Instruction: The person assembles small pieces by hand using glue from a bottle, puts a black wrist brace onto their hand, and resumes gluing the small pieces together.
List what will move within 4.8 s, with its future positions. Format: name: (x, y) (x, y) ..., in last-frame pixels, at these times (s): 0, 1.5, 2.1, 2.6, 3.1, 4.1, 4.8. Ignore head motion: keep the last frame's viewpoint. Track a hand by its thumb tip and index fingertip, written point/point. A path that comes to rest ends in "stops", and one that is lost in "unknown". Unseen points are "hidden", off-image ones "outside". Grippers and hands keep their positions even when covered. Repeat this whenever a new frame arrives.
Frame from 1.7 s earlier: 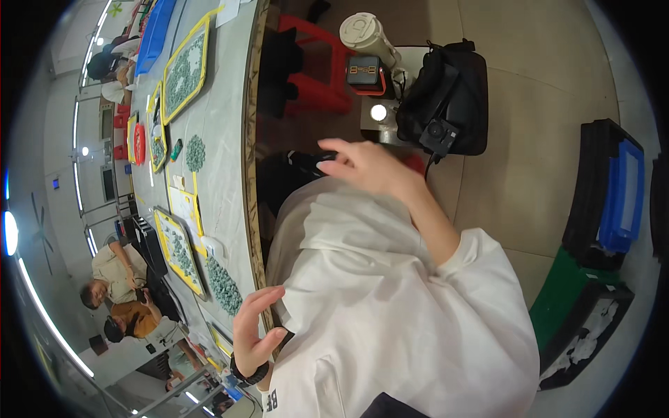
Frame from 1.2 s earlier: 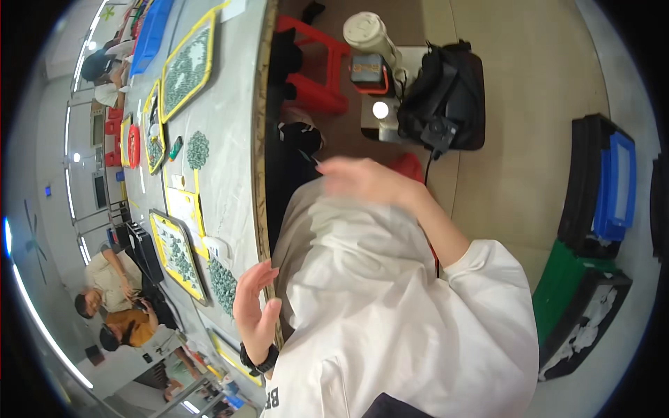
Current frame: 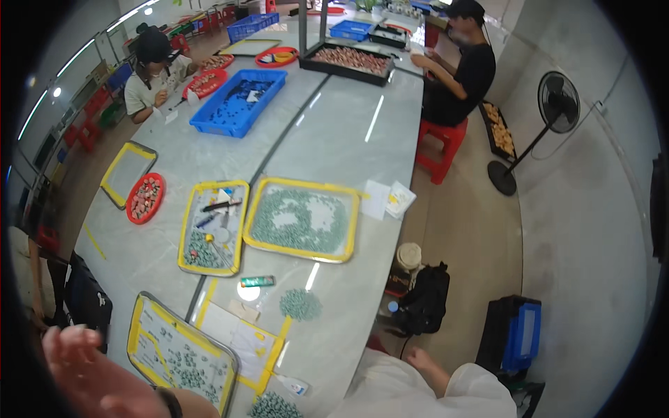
black wrist brace: (325, 176) (325, 176) (325, 176) (325, 176) (325, 176) (357, 185) (463, 222)
black cable: (405, 345) (487, 275) (476, 255) (468, 241) hidden hidden (454, 281)
right hand: (406, 356)/(407, 353) (492, 272)/(493, 277) (502, 267)/(499, 260) (487, 249)/(480, 248) (384, 207)/(379, 205) (356, 181)/(353, 179) (467, 224)/(465, 224)

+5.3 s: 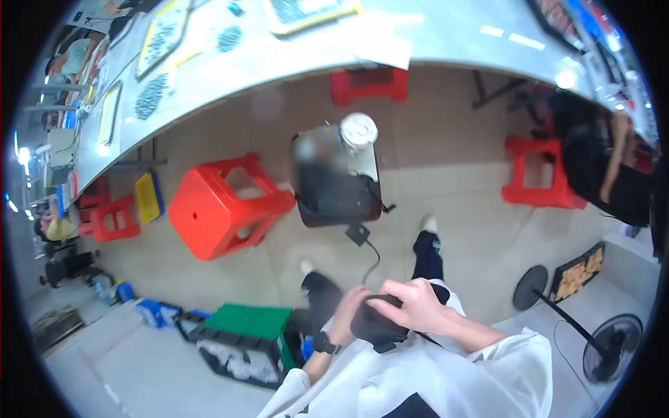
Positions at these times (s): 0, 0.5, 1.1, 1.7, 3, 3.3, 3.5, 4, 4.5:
black wrist brace: (378, 324) (186, 342) (105, 255) (149, 126) (98, 132) (138, 160) (193, 173) (183, 161) (191, 153)
left hand: (368, 311)/(369, 296) (186, 360)/(184, 326) (71, 271)/(64, 251) (121, 111)/(139, 96) (84, 128)/(88, 118) (96, 139)/(103, 130) (143, 158)/(148, 154) (165, 158)/(175, 152) (186, 151)/(188, 139)
right hand: (367, 306)/(377, 301) (160, 337)/(167, 331) (130, 251)/(130, 234) (145, 161)/(149, 140) (92, 154)/(102, 152) (211, 166)/(211, 160) (259, 178)/(264, 175) (180, 131)/(184, 125) (183, 122)/(187, 115)

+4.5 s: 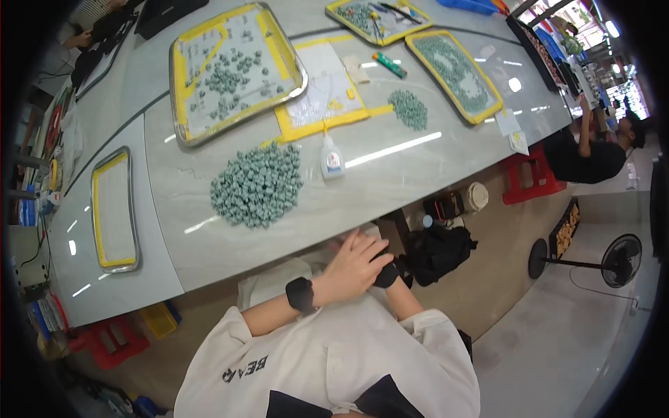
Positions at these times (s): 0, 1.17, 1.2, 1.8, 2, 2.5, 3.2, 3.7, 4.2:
black wrist brace: (387, 272) (383, 265) (381, 263) (384, 249) (382, 251) (383, 246) (375, 260) (396, 246) (377, 279)
left hand: (376, 272)/(390, 256) (377, 267)/(376, 258) (376, 268)/(374, 260) (358, 251)/(361, 259) (354, 259)/(363, 259) (346, 258)/(353, 257) (346, 245)/(357, 245) (368, 273)/(367, 266) (371, 268)/(371, 261)
right hand: (346, 234)/(347, 222) (398, 243)/(381, 251) (394, 246)/(381, 255) (406, 238)/(402, 229) (398, 236)/(398, 224) (400, 232)/(401, 222) (405, 255)/(407, 240) (351, 246)/(347, 239) (349, 262)/(333, 253)

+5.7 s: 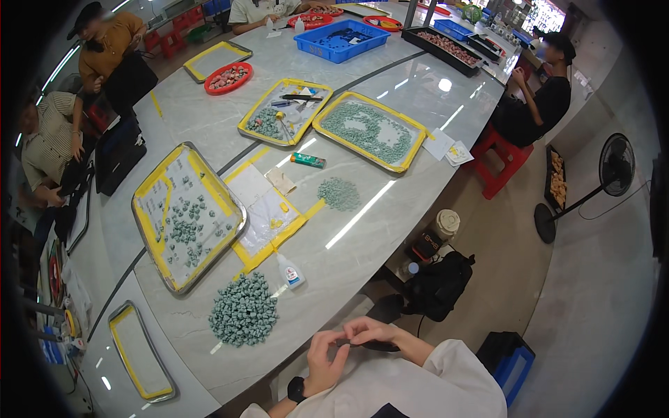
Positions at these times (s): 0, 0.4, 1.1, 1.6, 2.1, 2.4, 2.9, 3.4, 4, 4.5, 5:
black wrist brace: (376, 345) (377, 344) (377, 346) (377, 344) (370, 314) (373, 328) (383, 343) (374, 347) (375, 343) (376, 345) (385, 344)
left hand: (348, 346)/(343, 335) (346, 345)/(341, 337) (355, 351)/(348, 340) (352, 351)/(347, 341) (353, 356)/(346, 344) (358, 371)/(351, 359) (328, 382)/(322, 371) (333, 365)/(326, 347) (337, 357)/(332, 345) (334, 350)/(336, 336) (341, 356)/(348, 347)
right hand: (353, 342)/(355, 341) (354, 340)/(358, 340) (350, 345)/(345, 343) (353, 342)/(348, 339) (420, 307)/(416, 318) (360, 353)/(346, 350) (360, 350)/(363, 354) (337, 357)/(336, 354) (360, 327)/(361, 335) (366, 329)/(366, 338) (370, 324)/(374, 334)

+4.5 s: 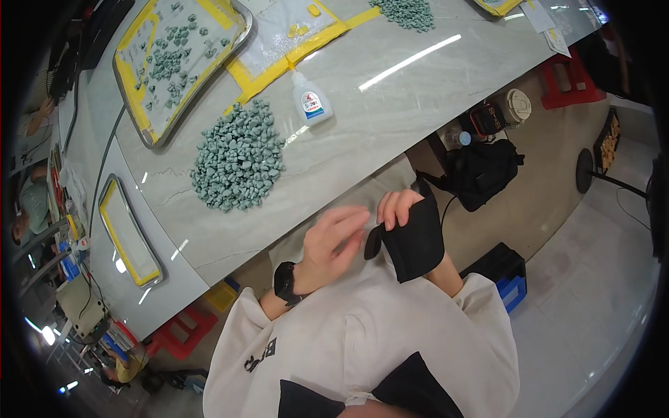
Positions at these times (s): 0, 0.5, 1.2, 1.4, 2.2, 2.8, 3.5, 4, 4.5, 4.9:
black wrist brace: (415, 240) (426, 242) (436, 272) (416, 255) (437, 264) (439, 260) (435, 264) (424, 264) (413, 228) (418, 266)
left hand: (355, 230)/(364, 213) (362, 242)/(376, 234) (352, 255)/(369, 248) (359, 259)/(377, 259) (363, 254)/(359, 243) (362, 256)/(359, 245) (362, 258)/(356, 241) (363, 251)/(355, 241) (368, 235)/(372, 230) (376, 244)/(390, 208)
right hand: (408, 212)/(403, 223) (415, 206)/(415, 221) (423, 232)/(421, 236) (409, 198)/(403, 171) (376, 257)/(370, 246) (377, 260)/(364, 249) (378, 267)/(364, 255) (368, 259)/(365, 255) (359, 249)/(358, 244) (347, 293)/(364, 307)

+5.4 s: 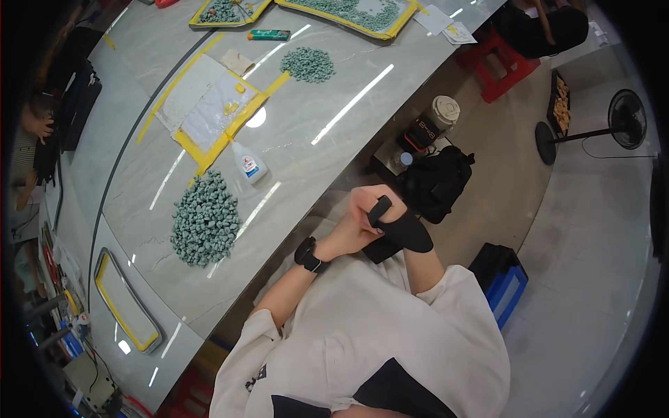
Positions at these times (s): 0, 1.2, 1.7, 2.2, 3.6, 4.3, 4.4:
black wrist brace: (406, 232) (415, 242) (389, 253) (404, 238) (390, 251) (399, 254) (398, 255)
left hand: (379, 235)/(380, 223) (360, 228)/(360, 225) (365, 227)/(366, 215) (371, 237)/(367, 227) (378, 236)/(388, 245) (389, 226)/(397, 232) (393, 221)/(399, 231)
right hand: (357, 190)/(362, 220) (363, 239)/(348, 218) (312, 234)/(302, 215) (336, 197)/(338, 181) (339, 207)/(342, 204) (363, 255)/(357, 244) (365, 260)/(361, 250)

